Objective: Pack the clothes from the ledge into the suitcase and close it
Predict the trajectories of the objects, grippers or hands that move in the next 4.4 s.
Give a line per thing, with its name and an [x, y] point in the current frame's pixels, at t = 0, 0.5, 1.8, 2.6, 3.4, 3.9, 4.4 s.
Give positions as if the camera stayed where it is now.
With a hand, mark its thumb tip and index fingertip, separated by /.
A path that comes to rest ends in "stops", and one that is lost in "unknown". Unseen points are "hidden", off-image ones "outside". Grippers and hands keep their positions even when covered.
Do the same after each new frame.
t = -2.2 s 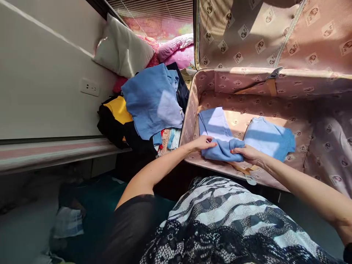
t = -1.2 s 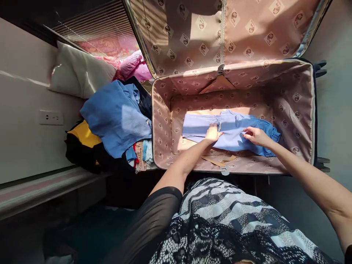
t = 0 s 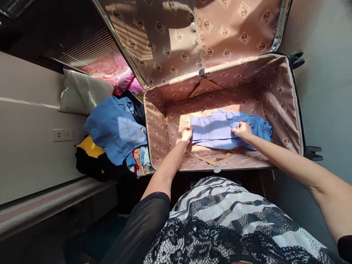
light blue pants: [228, 131] [229, 131] [216, 131] [212, 130] [203, 132] stops
left hand: [195, 125]/[193, 128] [202, 131]/[197, 129] [188, 131]/[187, 129] [204, 129]/[202, 128] [188, 133]/[185, 128] [197, 130]/[194, 121] [207, 144]/[211, 145]
right hand: [231, 130]/[236, 128] [252, 134]/[256, 127] unknown

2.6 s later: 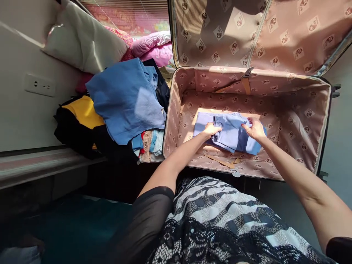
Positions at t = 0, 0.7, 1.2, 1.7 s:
light blue pants: [227, 132] [217, 131] [225, 130] [223, 130]
left hand: [221, 129]/[218, 127] [201, 128]/[198, 122] [215, 128]/[213, 118] [222, 145]/[225, 146]
right hand: [242, 124]/[245, 120] [224, 129]/[228, 123] [233, 135]/[235, 129] [236, 137]/[239, 135]

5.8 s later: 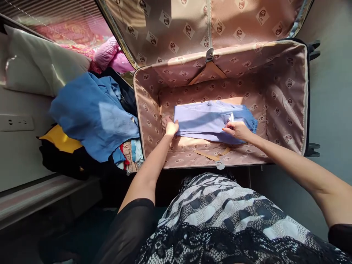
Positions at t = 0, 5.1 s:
light blue pants: [205, 122] [170, 137]
small folded light blue garment: [246, 119] [213, 105]
left hand: [177, 122]/[173, 116] [197, 113]/[195, 109]
right hand: [223, 130]/[228, 133] [220, 111]/[220, 104]

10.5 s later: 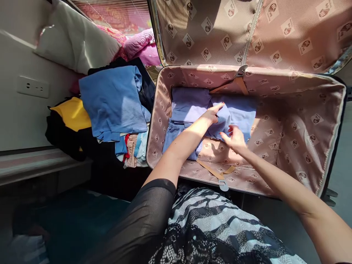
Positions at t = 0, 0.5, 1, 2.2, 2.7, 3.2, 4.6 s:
right hand: [222, 132]/[227, 126] [245, 116]/[246, 113] [244, 121]/[248, 102] [252, 127]/[243, 124] [215, 151]/[210, 149] [243, 123]/[248, 117] [233, 132]/[235, 124]

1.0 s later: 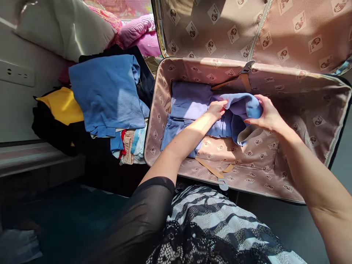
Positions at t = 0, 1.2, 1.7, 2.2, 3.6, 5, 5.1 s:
blue sweatshirt: [235, 115] [237, 116] [230, 119] [228, 114] [233, 112] [225, 123] [225, 123]
right hand: [246, 120]/[251, 100] [254, 127]/[245, 124] [214, 149]/[209, 147] [243, 121]/[248, 116] [233, 130]/[235, 123] unknown

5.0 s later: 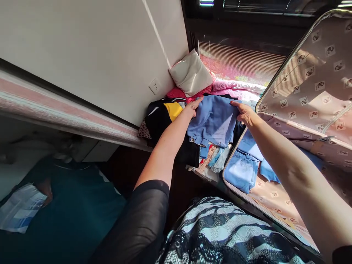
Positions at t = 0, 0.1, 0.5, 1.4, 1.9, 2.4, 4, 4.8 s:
large folded blue garment: [214, 119] [214, 119] [241, 109] [327, 169] [273, 179] [272, 176] [281, 184] [281, 184]

